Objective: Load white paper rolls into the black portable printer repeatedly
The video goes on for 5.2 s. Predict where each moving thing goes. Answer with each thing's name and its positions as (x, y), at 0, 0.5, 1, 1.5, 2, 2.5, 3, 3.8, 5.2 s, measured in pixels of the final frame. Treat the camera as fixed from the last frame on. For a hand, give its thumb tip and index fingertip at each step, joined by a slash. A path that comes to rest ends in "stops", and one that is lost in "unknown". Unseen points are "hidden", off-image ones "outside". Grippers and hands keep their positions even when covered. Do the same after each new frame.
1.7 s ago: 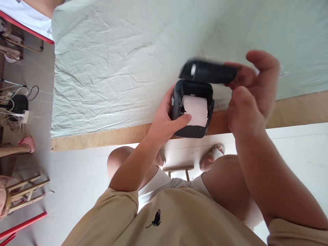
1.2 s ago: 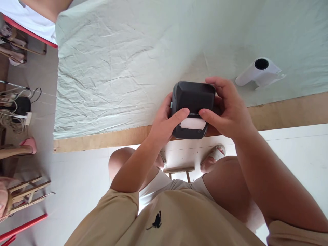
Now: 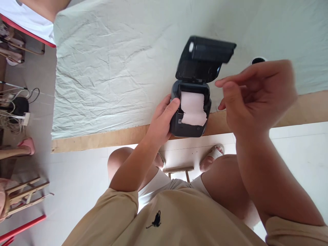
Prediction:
thick white paper roll with small core: (193, 104) (197, 110) (236, 81) (220, 83) stops
thin white paper roll with wide core: (258, 61) (258, 61) (258, 61) (258, 61) (255, 70) (203, 96) (194, 97) (191, 106) (189, 125)
left hand: (183, 92)/(186, 99) (184, 93)/(189, 99) (179, 91)/(187, 96) (180, 92)/(186, 99) (179, 93)/(185, 98) (188, 97)/(186, 96) (186, 97)/(187, 96) (198, 116)/(180, 88) (189, 99)/(185, 96)
right hand: (224, 78)/(226, 85) (198, 111)/(191, 99) (212, 89)/(218, 85) (227, 85)/(236, 63) (236, 76)/(261, 54) (203, 98)/(196, 96) (203, 96)/(195, 101) (231, 95)/(240, 66) (196, 109)/(214, 115)

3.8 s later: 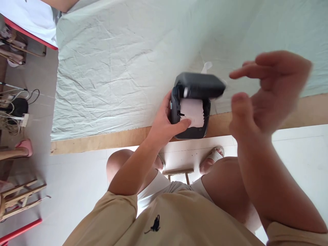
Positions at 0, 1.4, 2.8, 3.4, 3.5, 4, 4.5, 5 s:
thin white paper roll with wide core: (192, 109) (190, 125) (190, 124) (192, 125) (192, 124) (193, 124) (191, 121) (191, 119)
left hand: (198, 119)/(180, 91) (190, 102)/(185, 99) (188, 111)/(184, 99) (189, 103)/(189, 103) (188, 103)/(189, 102) (193, 101)/(191, 99) (173, 95)/(180, 101) (173, 92)/(181, 102)
right hand: (231, 99)/(239, 72) (196, 112)/(214, 118) (196, 116)/(218, 122) (192, 107)/(218, 118) (192, 106)/(218, 116) (194, 106)/(220, 118) (199, 114)/(221, 115) (202, 109)/(227, 112)

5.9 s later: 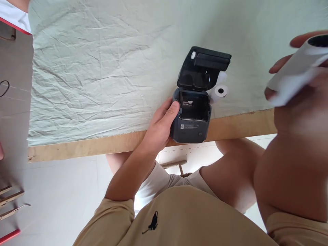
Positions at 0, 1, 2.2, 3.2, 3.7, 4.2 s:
black portable printer: (194, 106) (193, 105) (193, 106) (192, 114) (193, 115) (190, 112)
thick white paper roll with small core: (219, 92) (220, 96) (220, 99) (195, 128) (196, 129) (190, 128)
thin white paper roll with wide core: (300, 68) (244, 82) stops
left hand: (186, 96)/(187, 105) (185, 97)/(189, 102) (189, 101)/(189, 98) (193, 128)/(182, 96) (193, 113)/(185, 97) (172, 94)/(178, 111)
right hand: (227, 87)/(237, 90) (212, 106)/(211, 87) (213, 108)/(217, 90) (226, 105)/(231, 67) (198, 116)/(197, 89) (198, 119)/(200, 90)

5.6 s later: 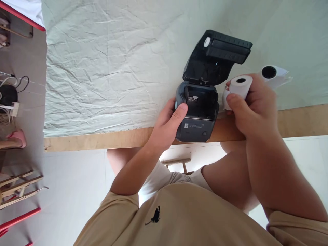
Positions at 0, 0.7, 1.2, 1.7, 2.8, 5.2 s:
thick white paper roll with small core: (237, 90) (227, 94) stops
thin white paper roll with wide core: (268, 76) (268, 76) (265, 78) (207, 100) (198, 125) (279, 79)
left hand: (188, 96)/(193, 104) (188, 97)/(193, 103) (189, 98)/(192, 103) (191, 105)/(192, 99) (200, 130)/(189, 90) (177, 94)/(191, 103)
right hand: (219, 95)/(224, 91) (237, 96)/(248, 73) (253, 83)/(278, 53) (211, 103)/(200, 99) (233, 117)/(234, 125) (240, 83)/(253, 80)

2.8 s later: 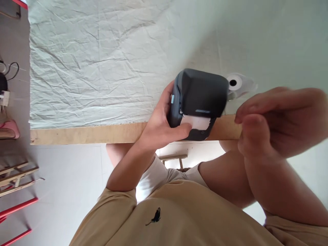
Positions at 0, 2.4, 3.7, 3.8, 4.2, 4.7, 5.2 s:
black portable printer: (198, 104) (199, 96) (199, 96) (198, 96) stops
thick white paper roll with small core: (234, 85) (234, 85) (230, 95) (232, 94) (229, 96) (211, 96) (198, 109)
thin white paper roll with wide core: (196, 122) (288, 74) (278, 70) stops
left hand: (197, 128)/(187, 82) (173, 85)/(189, 97) (172, 85)/(189, 98) (171, 85)/(189, 97) (170, 85)/(190, 97) (190, 97)/(192, 99) (203, 122)/(187, 95)
right hand: (236, 114)/(235, 123) (245, 78)/(260, 75) (217, 106)/(217, 90) (218, 104)/(223, 80) (221, 109)/(216, 82) (217, 100)/(210, 98) (230, 109)/(229, 101)

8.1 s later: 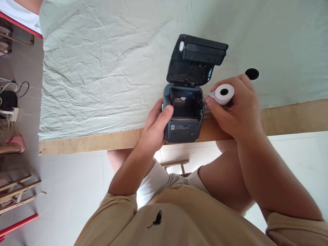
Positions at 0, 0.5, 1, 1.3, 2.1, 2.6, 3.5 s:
black portable printer: (186, 104) (186, 103) (185, 104) (186, 103) (187, 110) (185, 113) (186, 108)
thick white paper roll with small core: (220, 95) (213, 93) stops
thin white paper roll with wide core: (251, 75) (251, 75) (244, 82) (194, 101) (183, 123) (182, 127) (183, 116)
left hand: (169, 100)/(179, 104) (172, 102)/(179, 106) (175, 101)/(179, 105) (176, 102)/(180, 104) (187, 126)/(176, 96) (178, 111)/(179, 101) (159, 96)/(173, 103)
right hand: (202, 100)/(208, 95) (221, 92)/(222, 71) (235, 92)/(238, 62) (199, 102)/(198, 106) unknown

